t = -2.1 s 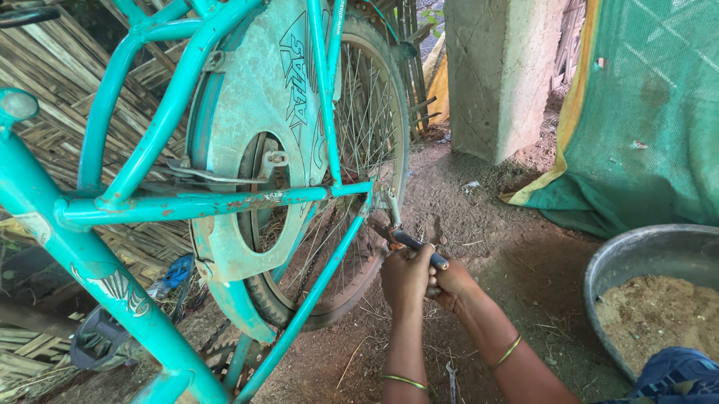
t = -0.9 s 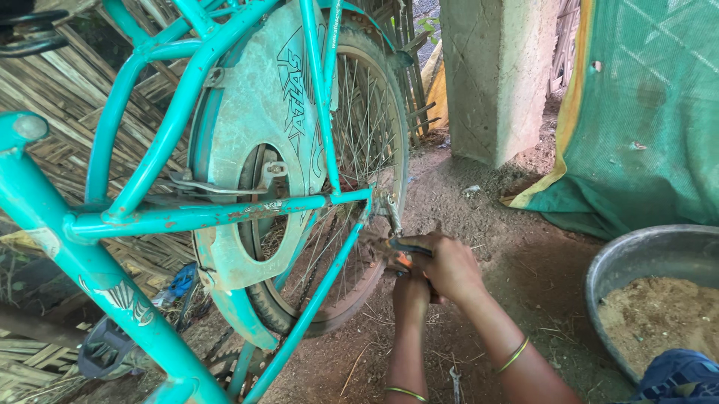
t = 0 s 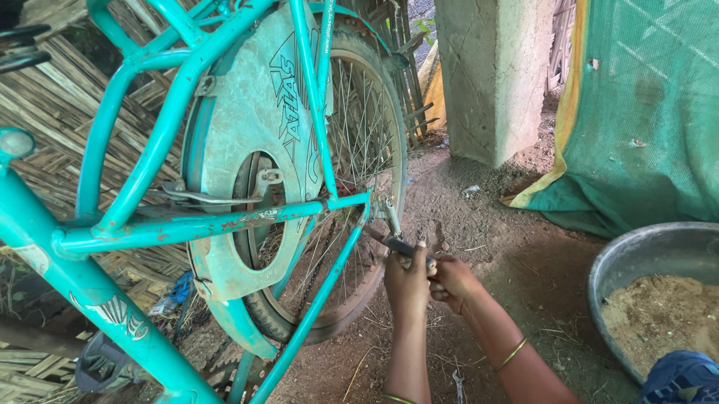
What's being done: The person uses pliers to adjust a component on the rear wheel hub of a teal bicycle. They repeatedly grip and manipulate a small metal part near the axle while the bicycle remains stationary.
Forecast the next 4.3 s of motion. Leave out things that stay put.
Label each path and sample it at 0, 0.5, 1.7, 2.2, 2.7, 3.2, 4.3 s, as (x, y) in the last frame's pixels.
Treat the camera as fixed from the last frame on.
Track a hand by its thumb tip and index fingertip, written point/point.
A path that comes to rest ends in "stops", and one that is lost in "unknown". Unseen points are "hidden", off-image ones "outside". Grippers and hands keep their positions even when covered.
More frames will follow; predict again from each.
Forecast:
pliers with dark blue and orange handles: (398, 246) (399, 243) (404, 245) (405, 247) (403, 247) (401, 255) (409, 270)
left hand: (420, 245)/(421, 257) (424, 241)/(423, 251) (428, 245)/(431, 267) (427, 248)/(432, 268) (419, 245)/(420, 267) (395, 259)/(398, 276) (368, 297)/(323, 266)
right hand: (429, 262)/(417, 264) (427, 262)/(422, 268) (430, 261)/(426, 269) (432, 263)/(426, 270) (429, 242)/(410, 270) (417, 273)/(413, 276) (423, 303)/(428, 271)

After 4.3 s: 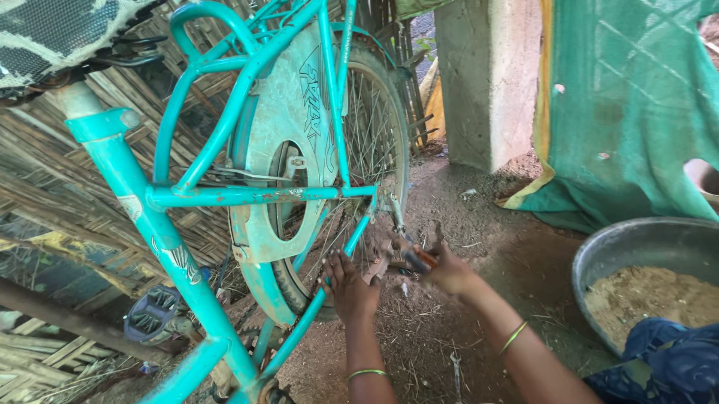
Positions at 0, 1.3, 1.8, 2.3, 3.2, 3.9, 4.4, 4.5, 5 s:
pliers with dark blue and orange handles: (413, 256) (386, 255) (380, 258) (383, 255) (399, 245) (395, 249) (383, 253) (381, 256) (444, 270)
left hand: (376, 279)/(337, 251) (379, 285)/(343, 251) (368, 290)/(344, 251) stops
right hand: (426, 284)/(430, 257) (378, 287)/(376, 261) (376, 290)/(388, 261) (383, 287)/(391, 257) (392, 273)/(389, 258) (388, 278)/(383, 264) (380, 282)/(374, 271) (379, 286)/(373, 275) (435, 281)/(437, 287)

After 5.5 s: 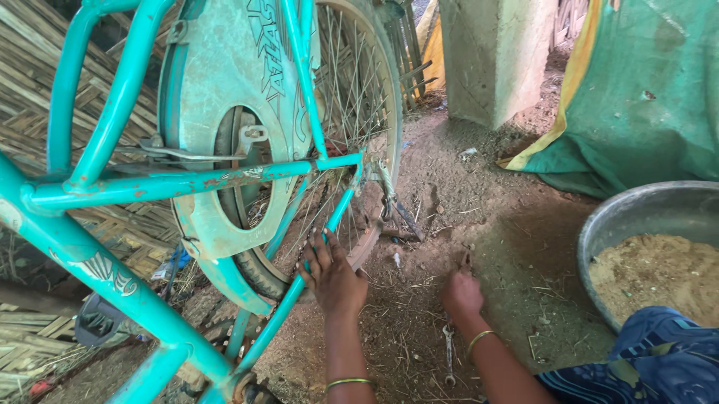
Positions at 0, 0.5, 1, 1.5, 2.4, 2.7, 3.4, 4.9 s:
pliers with dark blue and orange handles: (464, 269) (465, 289) stops
small silver wrench: (448, 355) (450, 366) (451, 375) (436, 359) (340, 249) (309, 135) (305, 144) (313, 174)
left hand: (357, 273)/(324, 230) (359, 272)/(324, 231) (365, 271)/(323, 230) (370, 267)/(326, 227) (373, 264)/(326, 225) (377, 262)/(327, 230) (364, 273)/(328, 231) (366, 275)/(332, 229)
right hand: (452, 287)/(452, 282) (442, 335)/(445, 336) (447, 332)/(449, 334) (444, 343)/(445, 344) (402, 238)/(394, 245) (362, 145)/(351, 132) (347, 139)/(332, 142) (356, 191)/(343, 188)

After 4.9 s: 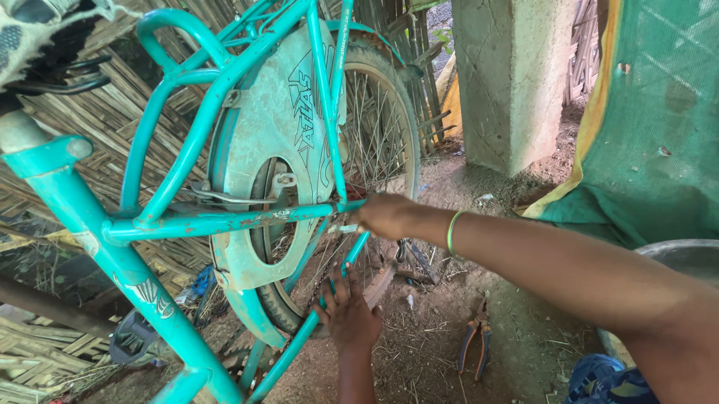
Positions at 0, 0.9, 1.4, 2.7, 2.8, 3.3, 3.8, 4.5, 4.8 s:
small silver wrench: (348, 229) (368, 172) (386, 185) (386, 194) (385, 193) (377, 208) (389, 217) (399, 196) (395, 180)
left hand: (376, 311)/(346, 263) (377, 307)/(347, 261) (375, 301)/(346, 255) (371, 257)/(369, 232) (371, 257)/(369, 231) (371, 253)/(369, 229) stops
right hand: (372, 230)/(360, 226) (385, 180)/(376, 155) (407, 202)/(395, 204) (401, 201)/(390, 208) (401, 200)/(391, 206) (392, 203)/(380, 207) (401, 216)/(395, 216) (400, 203)/(400, 200) (401, 126)/(386, 143)

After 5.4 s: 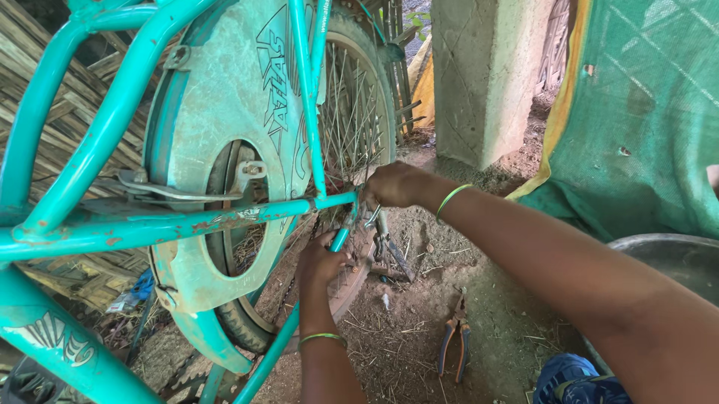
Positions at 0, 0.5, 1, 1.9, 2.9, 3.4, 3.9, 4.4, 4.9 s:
small silver wrench: (373, 214) (355, 221) (368, 237) (359, 213) (375, 248) (389, 175) (368, 190) (355, 185) (369, 201)
right hand: (378, 205)/(378, 210) (371, 211)/(369, 213) (378, 240)/(380, 246) (387, 215)/(366, 215) (382, 255)/(388, 256) (394, 179)/(388, 187) (389, 206)/(370, 209) (367, 218)/(354, 216) (383, 219)/(376, 215)

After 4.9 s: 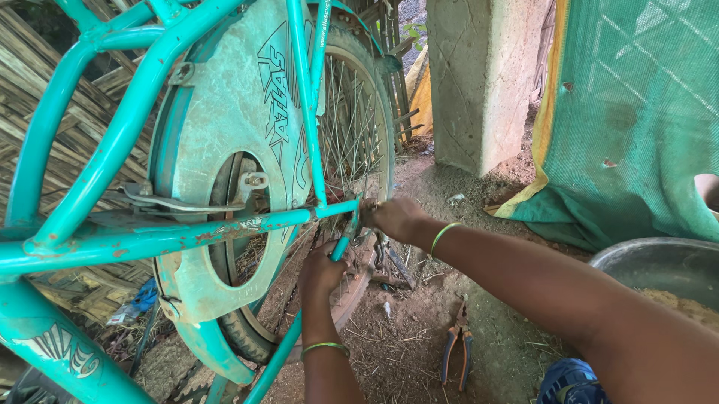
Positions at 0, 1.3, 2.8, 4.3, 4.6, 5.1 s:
small silver wrench: (368, 210) (362, 199) (356, 216) (355, 217) (354, 227) (384, 268)
right hand: (383, 227)/(376, 223) (372, 232)/(357, 230) (381, 227)/(362, 226) (383, 221)/(358, 223) (375, 232)/(358, 232) (376, 267)/(369, 274)

